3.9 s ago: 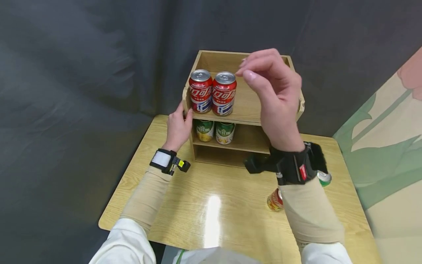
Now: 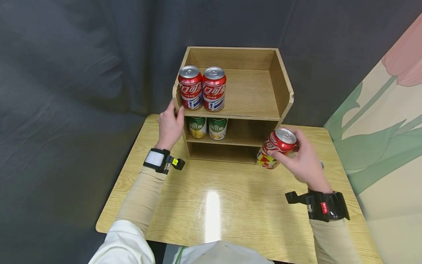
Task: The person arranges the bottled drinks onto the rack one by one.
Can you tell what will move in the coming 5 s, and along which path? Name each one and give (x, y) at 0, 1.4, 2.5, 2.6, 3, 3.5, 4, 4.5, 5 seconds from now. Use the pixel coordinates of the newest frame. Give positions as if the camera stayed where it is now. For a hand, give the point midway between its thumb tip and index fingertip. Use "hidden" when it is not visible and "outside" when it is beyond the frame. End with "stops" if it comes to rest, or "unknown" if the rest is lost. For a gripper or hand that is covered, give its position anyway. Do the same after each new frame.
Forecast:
red cola can with yellow base: (276, 148) (257, 92) (244, 93) (243, 92) (238, 90) stops
right hand: (280, 142) (264, 88) (247, 89) (245, 88) (240, 81) (238, 79) (250, 70) (305, 57) (323, 85)

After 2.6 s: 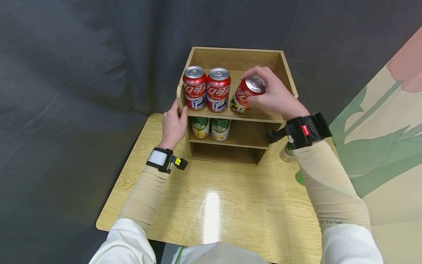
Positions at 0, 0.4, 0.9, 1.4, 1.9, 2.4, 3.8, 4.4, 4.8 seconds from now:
green and white can with gold lid: (288, 153) (288, 153) (288, 153) (288, 153) (288, 153) (288, 153) (289, 151) (279, 156) (276, 157)
right hand: (249, 90) (245, 82) (243, 80) (255, 72) (311, 60) (328, 88) (295, 146) (285, 154) (280, 157)

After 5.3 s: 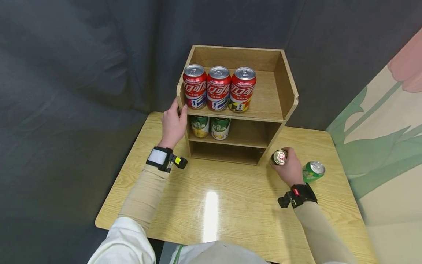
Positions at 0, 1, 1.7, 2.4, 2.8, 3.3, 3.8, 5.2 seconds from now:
green and white can with gold lid: (278, 158) (275, 156) (260, 140) (247, 135) (243, 132) (240, 130) (238, 130) (236, 129)
right hand: (283, 158) (277, 157) (264, 139) (252, 134) (248, 132) (243, 125) (243, 122) (246, 124)

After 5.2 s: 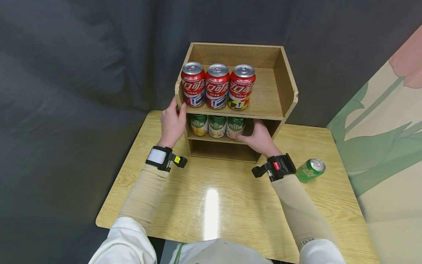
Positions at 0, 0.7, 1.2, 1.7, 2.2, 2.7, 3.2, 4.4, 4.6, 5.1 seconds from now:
bright green soda can: (311, 170) (311, 170) (311, 170) (310, 171) (308, 175) (299, 178) (279, 168) (231, 155) (221, 153) (209, 153)
left hand: (189, 102) (189, 101) (189, 101) (189, 101) (189, 100) (188, 99) (188, 99) (241, 156) (238, 151) (220, 153)
right hand: (245, 122) (290, 142) (326, 156) (319, 164) (312, 169) (301, 175) (286, 166) (242, 147) (236, 146) (281, 111)

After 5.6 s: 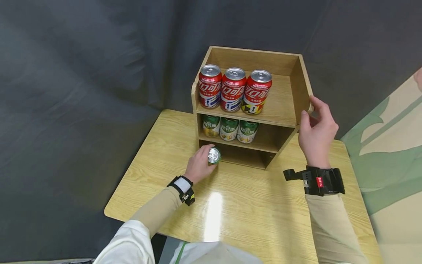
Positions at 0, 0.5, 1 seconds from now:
bright green soda can: (213, 155) (213, 150) (214, 146)
left hand: (219, 156) (217, 151) (219, 145)

